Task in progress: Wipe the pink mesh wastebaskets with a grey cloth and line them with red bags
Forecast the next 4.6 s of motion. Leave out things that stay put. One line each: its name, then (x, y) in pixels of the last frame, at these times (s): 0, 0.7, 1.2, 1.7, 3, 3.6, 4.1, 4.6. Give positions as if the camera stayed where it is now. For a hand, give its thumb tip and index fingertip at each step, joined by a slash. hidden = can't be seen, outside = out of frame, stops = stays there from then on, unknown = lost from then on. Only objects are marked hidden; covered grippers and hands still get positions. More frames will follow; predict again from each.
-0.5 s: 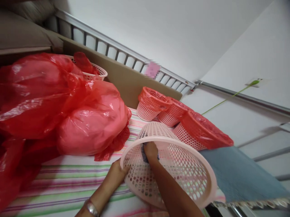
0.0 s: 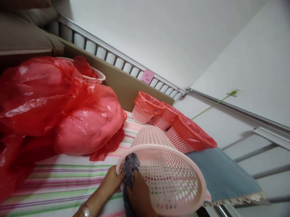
pink mesh wastebasket: (159, 168) (156, 163) (155, 163) (154, 161) (151, 159) (153, 159) (152, 161) (154, 161)
grey cloth: (130, 172) (136, 160) (131, 172) (135, 158) (129, 172) (135, 157) (131, 171) (134, 166)
left hand: (126, 170)/(127, 172) (124, 173)/(127, 169) (123, 171)/(127, 171) (125, 171)/(126, 171) (122, 169)/(124, 172) (121, 164)/(123, 168) (123, 170)/(124, 173) (125, 167)/(125, 173)
right hand: (130, 181)/(133, 168) (137, 147)/(137, 146) (134, 166)/(135, 158) (137, 145)/(136, 143) (131, 165)/(133, 157) (136, 143)/(136, 140) (133, 165)/(134, 158) (135, 151)/(135, 149)

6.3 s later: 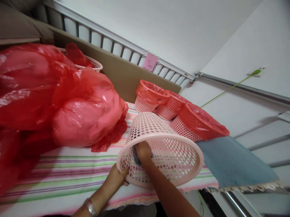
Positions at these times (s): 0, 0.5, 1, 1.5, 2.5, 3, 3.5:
pink mesh wastebasket: (157, 148) (159, 149) (159, 147) (159, 147) (145, 158) (145, 154) (143, 149)
grey cloth: (136, 155) (137, 160) (139, 147) (139, 147) (144, 147) (140, 141) (132, 135)
left hand: (131, 165)/(130, 169) (130, 166)/(131, 168) (130, 163)/(131, 165) (129, 164)/(131, 165) outside/(121, 211) (143, 137)/(133, 128) (134, 137)/(133, 132)
right hand: (138, 144)/(139, 141) (139, 150)/(139, 146) (139, 134)/(138, 131) (139, 135)/(139, 132) (172, 172)/(171, 170) (172, 162)/(164, 154) (167, 158)/(161, 152)

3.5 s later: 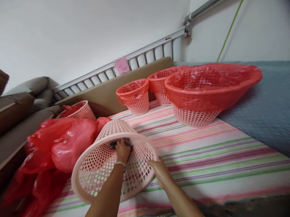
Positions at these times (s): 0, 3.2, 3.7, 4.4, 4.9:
pink mesh wastebasket: (116, 160) (124, 157) (124, 157) (118, 160) (116, 163)
grey cloth: (124, 145) (128, 153) stops

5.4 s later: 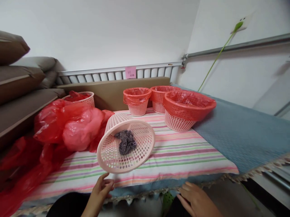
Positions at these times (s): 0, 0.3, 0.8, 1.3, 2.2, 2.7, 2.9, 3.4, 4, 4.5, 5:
pink mesh wastebasket: (125, 142) (125, 142) (126, 142) (129, 149) (128, 140) stops
grey cloth: (126, 142) (126, 142) (126, 142) (126, 142) (125, 139) (122, 154) (130, 147) (121, 155) (132, 146) (122, 163) (132, 146)
left hand: (113, 177)/(110, 174) (114, 170)/(113, 168) (112, 160)/(113, 159) (101, 159)/(103, 148) (108, 154)/(112, 155) (109, 158)/(112, 161) (107, 159)/(111, 160) (106, 155)/(112, 157) stops
right hand: (176, 194)/(180, 201) (179, 194)/(182, 200) (179, 191)/(182, 199) (128, 177)/(123, 172) (122, 138)/(123, 134) (119, 153)/(120, 147) (122, 138)/(124, 136) (117, 155)/(118, 147) (125, 136)/(127, 134) (120, 164)/(120, 154) (126, 137)/(127, 134)

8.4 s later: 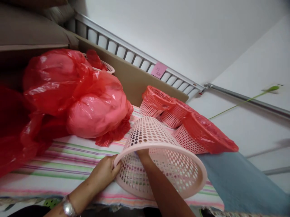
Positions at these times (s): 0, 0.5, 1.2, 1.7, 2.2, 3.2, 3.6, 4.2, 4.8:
pink mesh wastebasket: (157, 158) (153, 153) (156, 153) (155, 156) (156, 153) (153, 154) (151, 151) (151, 154) (152, 148)
grey cloth: (137, 154) (130, 151) (137, 148) (128, 180) (137, 147) (129, 155) (134, 149) (126, 165) (133, 144)
left hand: (121, 160)/(120, 167) (125, 162)/(124, 176) (125, 161)/(124, 169) (124, 161)/(124, 168) (123, 156)/(123, 161) (118, 161)/(120, 164) (116, 159)/(119, 164) (118, 158)/(121, 155) (123, 162)/(124, 160)
right hand: (136, 140)/(135, 137) (132, 145)/(133, 139) (137, 136)/(136, 134) (131, 186)/(131, 167) (138, 136)/(139, 133) (132, 148)/(133, 141) (131, 137)/(131, 134) (130, 172)/(131, 156) (134, 132)/(134, 130)

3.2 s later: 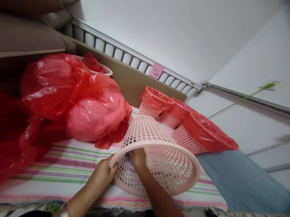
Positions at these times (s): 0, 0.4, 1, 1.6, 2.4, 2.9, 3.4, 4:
pink mesh wastebasket: (152, 156) (151, 152) (151, 155) (152, 149) (156, 154) (156, 154) (156, 155) (152, 153)
grey cloth: (129, 157) (134, 151) (126, 167) (133, 146) (135, 152) (135, 150) (133, 160) (130, 155)
left hand: (117, 164)/(120, 166) (116, 162)/(118, 166) (118, 160)/(120, 157) (123, 164)/(124, 162) (124, 165)/(126, 167) (128, 168)/(128, 172) (126, 168)/(128, 171) (120, 161)/(123, 163)
right hand: (132, 149)/(133, 143) (131, 139)/(131, 135) (131, 175)/(131, 158) (133, 134)/(134, 132) (135, 142)/(136, 138) (136, 144)/(137, 139) (135, 156)/(136, 149) (131, 151)/(132, 145)

